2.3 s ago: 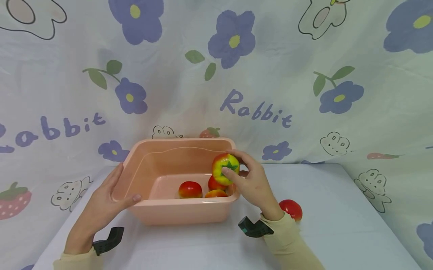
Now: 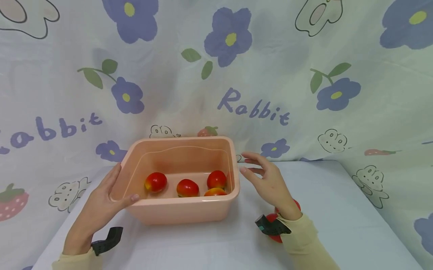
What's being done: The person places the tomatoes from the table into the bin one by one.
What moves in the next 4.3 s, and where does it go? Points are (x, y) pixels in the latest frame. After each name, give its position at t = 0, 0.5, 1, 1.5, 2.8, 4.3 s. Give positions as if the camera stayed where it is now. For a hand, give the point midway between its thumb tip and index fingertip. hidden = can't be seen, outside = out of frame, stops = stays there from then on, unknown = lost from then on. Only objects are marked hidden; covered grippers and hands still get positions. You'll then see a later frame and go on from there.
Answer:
red tomato: (296, 206) (296, 206) (296, 206) (296, 206) (285, 210) (287, 203)
right hand: (234, 162) (249, 169) (264, 178) (278, 182) (285, 201) (286, 196)

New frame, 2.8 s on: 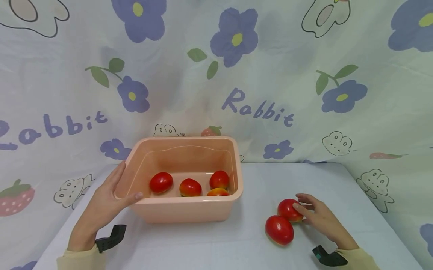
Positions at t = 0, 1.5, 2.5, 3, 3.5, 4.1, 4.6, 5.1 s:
red tomato: (290, 211) (293, 205) (286, 194) (278, 186) (270, 178) (254, 174) (245, 172) (233, 170)
right hand: (288, 202) (290, 197) (284, 186) (277, 177) (269, 170) (254, 165) (242, 163) (230, 161)

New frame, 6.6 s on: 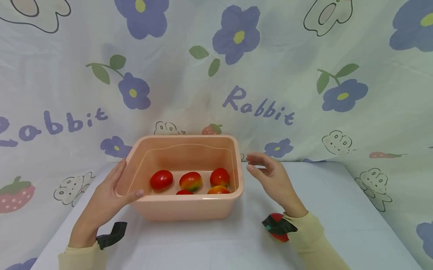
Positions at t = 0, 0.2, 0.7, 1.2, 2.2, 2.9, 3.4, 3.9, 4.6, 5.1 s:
red tomato: (278, 227) (278, 227) (278, 227) (278, 227) (278, 227) (278, 227) (279, 227) (278, 228) (281, 224) (278, 215)
right hand: (239, 161) (245, 165) (258, 175) (267, 183) (280, 200) (283, 213) (278, 220) (276, 224) (278, 218) (276, 212)

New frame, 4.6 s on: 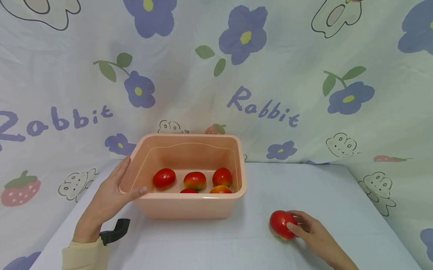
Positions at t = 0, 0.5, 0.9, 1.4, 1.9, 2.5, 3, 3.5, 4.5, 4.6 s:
red tomato: (283, 225) (281, 217) (279, 211) (276, 202) (273, 194) (268, 185) (261, 176) (248, 168) (232, 166) (232, 166)
right hand: (281, 219) (279, 213) (277, 207) (273, 198) (270, 190) (267, 180) (260, 172) (246, 165) (230, 162) (230, 162)

